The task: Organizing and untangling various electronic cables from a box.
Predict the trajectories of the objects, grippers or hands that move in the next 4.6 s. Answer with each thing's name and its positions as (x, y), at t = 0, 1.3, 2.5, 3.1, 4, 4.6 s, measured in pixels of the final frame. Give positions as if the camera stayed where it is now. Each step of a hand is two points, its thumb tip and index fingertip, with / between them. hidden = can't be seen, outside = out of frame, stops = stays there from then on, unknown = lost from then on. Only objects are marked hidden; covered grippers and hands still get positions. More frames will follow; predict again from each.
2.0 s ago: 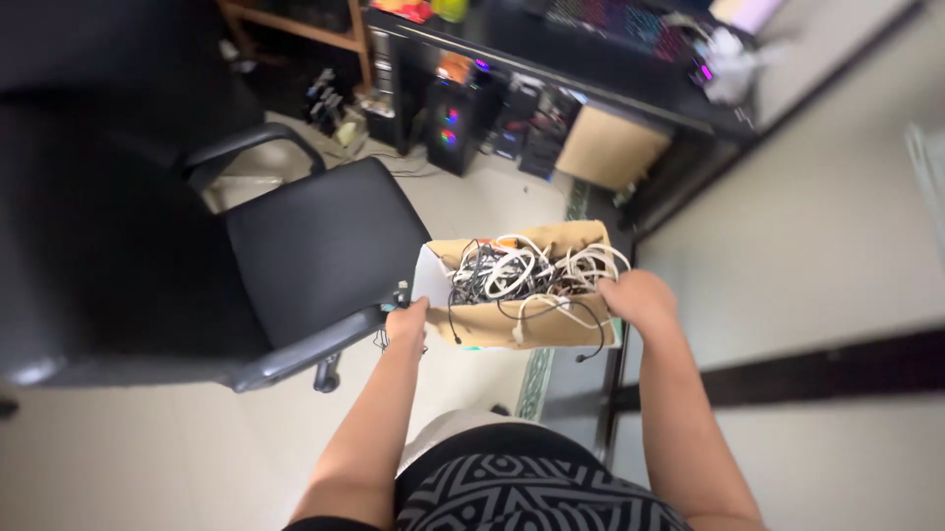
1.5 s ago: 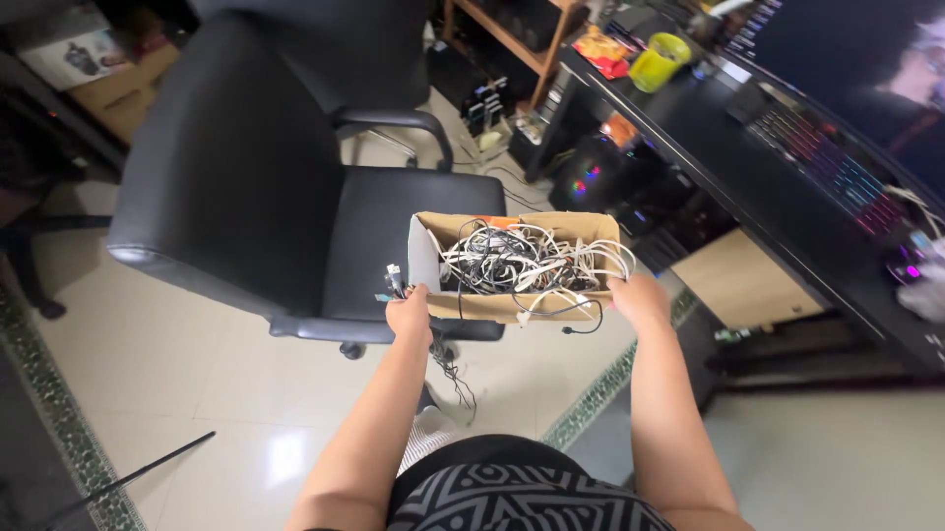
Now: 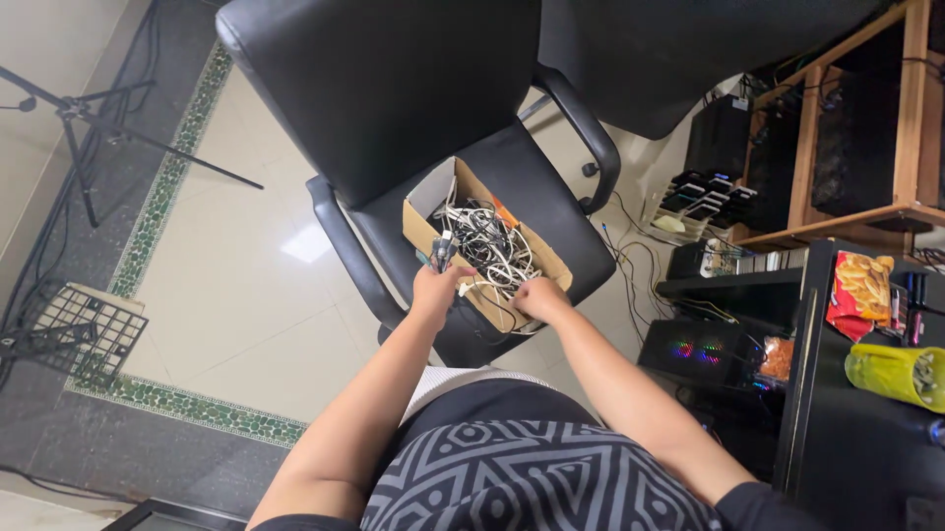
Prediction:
open cardboard box: (484, 248) (491, 248) (474, 252) (469, 253) (481, 248) (462, 255)
bunch of dark USB cables: (442, 258) (464, 272) (420, 263) (449, 226) (461, 272) (436, 284)
tangle of white, black and orange cables: (487, 243) (487, 243) (494, 252) (532, 217) (602, 80) (534, 184)
short cream power cord: (484, 291) (484, 291) (484, 291) (489, 277) (505, 237) (487, 254)
left hand: (467, 272)/(460, 275) (481, 286)/(482, 279) (434, 275)/(442, 264) (487, 235)/(476, 225) (452, 284)/(457, 270) (428, 300)/(432, 286)
right hand: (509, 303)/(519, 302) (538, 306)/(557, 288) (510, 249)/(515, 241) (590, 199)/(588, 190) (732, 11)/(732, 19) (551, 164)/(549, 157)

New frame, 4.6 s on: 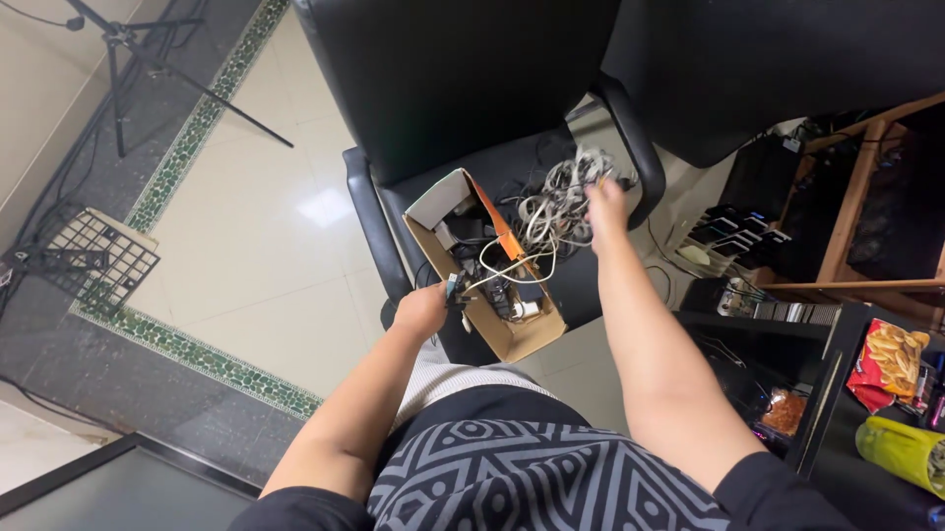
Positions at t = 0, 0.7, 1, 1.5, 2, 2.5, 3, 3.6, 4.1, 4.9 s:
open cardboard box: (483, 265) (486, 265) (483, 263) (486, 260) (485, 259) (446, 242) (440, 229) stops
bunch of dark USB cables: (452, 289) (455, 287) (455, 284) (453, 283) (454, 277) (426, 254) (455, 282) (472, 244) (521, 213) (513, 154)
tangle of white, black and orange cables: (565, 204) (540, 177) stops
short cream power cord: (509, 270) (493, 294) (548, 230) (538, 232) (538, 232) (538, 232) (538, 232) (524, 209) (593, 225) (626, 273)
left hand: (441, 305)/(447, 291) (443, 304)/(454, 289) (443, 300)/(453, 287) (446, 299)/(451, 287) (446, 298)/(454, 277) (428, 259)/(424, 259) (464, 305)/(469, 307) (491, 264)/(510, 267) (558, 221)/(561, 227) (558, 172)/(554, 166)
right hand: (587, 187)/(586, 179) (530, 289)/(527, 271) (585, 195)/(592, 205) (550, 242)/(570, 234) (548, 276)/(560, 282) (507, 259)/(521, 269) (532, 235)/(535, 239) (547, 197)/(535, 200) (560, 272)/(549, 268) (598, 269)/(597, 268)

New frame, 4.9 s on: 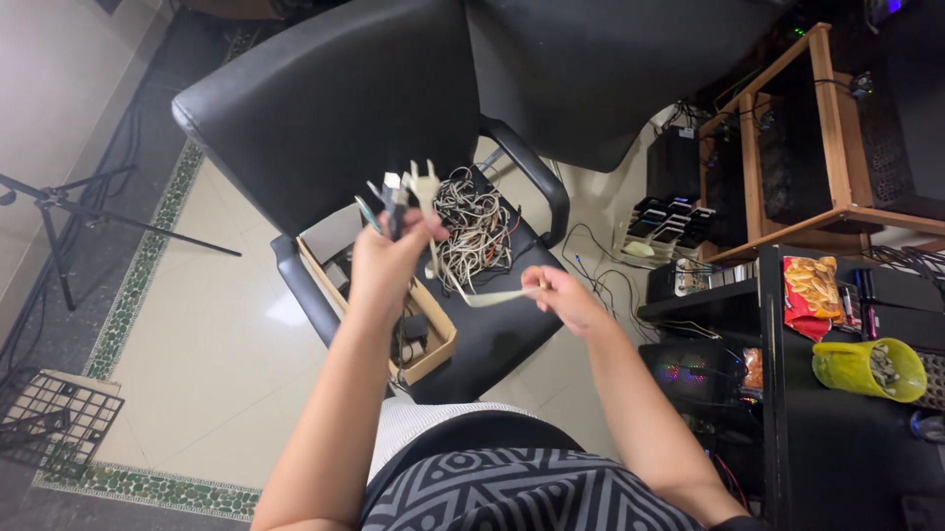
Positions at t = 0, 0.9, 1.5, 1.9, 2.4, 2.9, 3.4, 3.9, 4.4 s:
bunch of dark USB cables: (390, 214) (467, 259) (471, 257) (474, 258) (481, 268) (449, 264) (398, 267) (387, 294) (352, 296)
short cream power cord: (461, 289) (533, 267) (509, 229) (514, 234) (580, 240) (540, 244) (547, 265) (539, 290) (510, 284)
left hand: (432, 219)/(430, 215) (512, 281)/(494, 276) (504, 281)/(502, 268) (508, 284)/(506, 269) (501, 288)/(485, 292) (472, 263)/(480, 281) (411, 264)/(425, 267) (402, 298)/(415, 299) (364, 298)/(376, 296)
right hand: (525, 290)/(526, 289) (553, 246)/(549, 226) (515, 290)/(515, 270) (525, 294)/(524, 276) (615, 218)/(623, 206) (604, 220)/(589, 221) (550, 258)/(553, 250) (526, 309)/(534, 298) (501, 319)/(500, 306)

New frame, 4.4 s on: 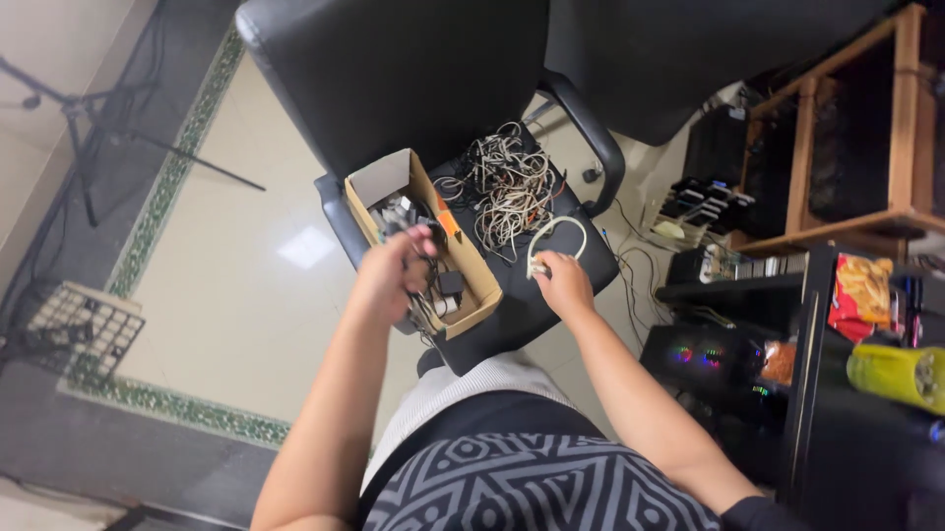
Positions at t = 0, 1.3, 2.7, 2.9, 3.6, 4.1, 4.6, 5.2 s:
bunch of dark USB cables: (402, 230) (560, 227) (538, 219) (536, 220) (538, 223) (527, 226) (514, 227) (506, 218)
tangle of white, black and orange cables: (508, 186) (530, 166) (523, 189) (518, 194) (526, 185) (527, 181) (576, 109) (520, 176)
short cream power cord: (554, 242) (470, 253) stops
left hand: (414, 233)/(425, 233) (574, 225)/(588, 224) (549, 213)/(564, 206) (547, 214)/(562, 208) (548, 219)/(561, 214) (537, 220)/(548, 214) (526, 217)/(535, 214) (521, 212)/(529, 207)
right hand: (538, 277)/(539, 264) (549, 198)/(543, 180) (542, 245)/(540, 223) (541, 226)/(546, 213) (553, 177)/(556, 176) (546, 217)/(541, 215) (644, 53)/(638, 46) (542, 188)/(536, 173)

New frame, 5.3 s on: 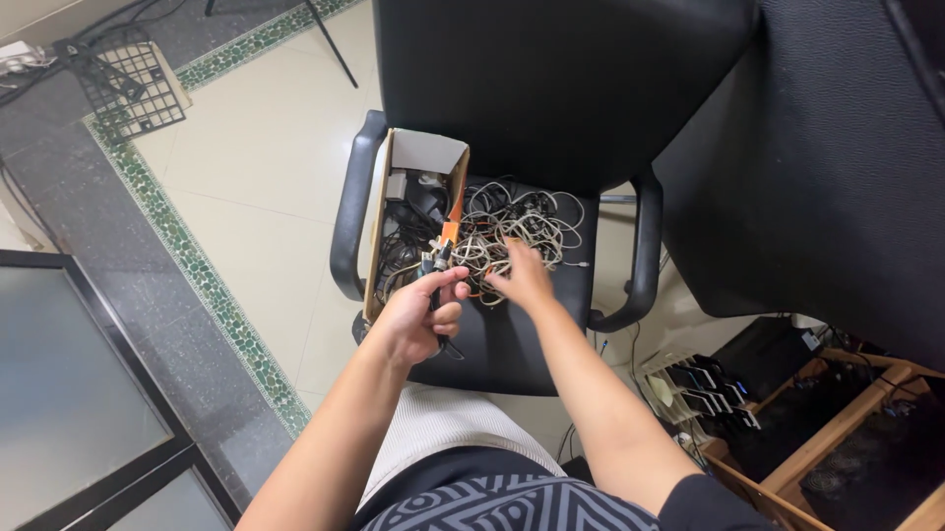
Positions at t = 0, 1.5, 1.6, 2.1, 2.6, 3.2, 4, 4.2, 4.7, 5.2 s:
bunch of dark USB cables: (436, 265) (408, 269) (392, 263) (376, 266) (364, 287) (360, 287) (380, 274) (373, 262) (387, 230) (364, 281)
tangle of white, black and orange cables: (515, 236) (225, 369) stops
small bunch of tan rubber bands: hidden hidden hidden (237, 451) (400, 366) (421, 345) (367, 395) stops
red rubber band: hidden hidden hidden hidden hidden hidden (490, 302) (443, 288) (413, 267) (425, 293)
left hand: (450, 273)/(463, 273) (431, 298)/(440, 292) (418, 300)/(428, 294) (391, 294)/(397, 292) (381, 318)/(384, 318) (377, 315)/(382, 316) (401, 301)/(403, 304) (397, 293)/(402, 296) (411, 261)/(415, 261) (380, 319)/(389, 307)
right hand: (493, 271)/(511, 237) (459, 300)/(434, 289) (441, 304)/(424, 293) (453, 323)/(449, 320) (467, 325)/(473, 327) (482, 319)/(480, 316) (487, 302)/(495, 302) (461, 283)/(446, 274) (455, 293)/(436, 292) (440, 307)/(441, 247)

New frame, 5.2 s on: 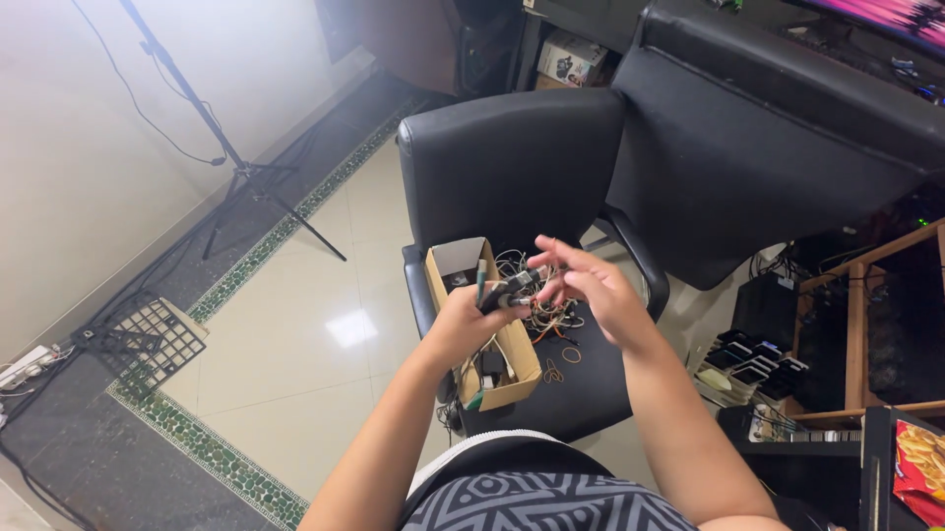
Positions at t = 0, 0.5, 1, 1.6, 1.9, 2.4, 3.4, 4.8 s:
bunch of dark USB cables: (499, 294) (510, 290) (517, 282) (492, 302) (491, 288) (449, 266) (479, 304) (475, 283)
red rubber band: (548, 276) (503, 268) hidden hidden hidden (494, 276) (508, 291) hidden
left hand: (525, 312)/(524, 305) (518, 320)/(517, 310) (505, 299)/(506, 308) (496, 303)/(490, 300) (478, 292)/(482, 298) (467, 289)/(462, 282) (468, 314)/(483, 305) (470, 311)/(478, 298)
right hand: (565, 276)/(542, 241) (482, 306)/(494, 255) (538, 251)/(521, 246) (499, 317)/(488, 277) (501, 317)/(504, 273) (538, 264)/(542, 288) (488, 353)/(474, 265) (486, 313)/(474, 285)

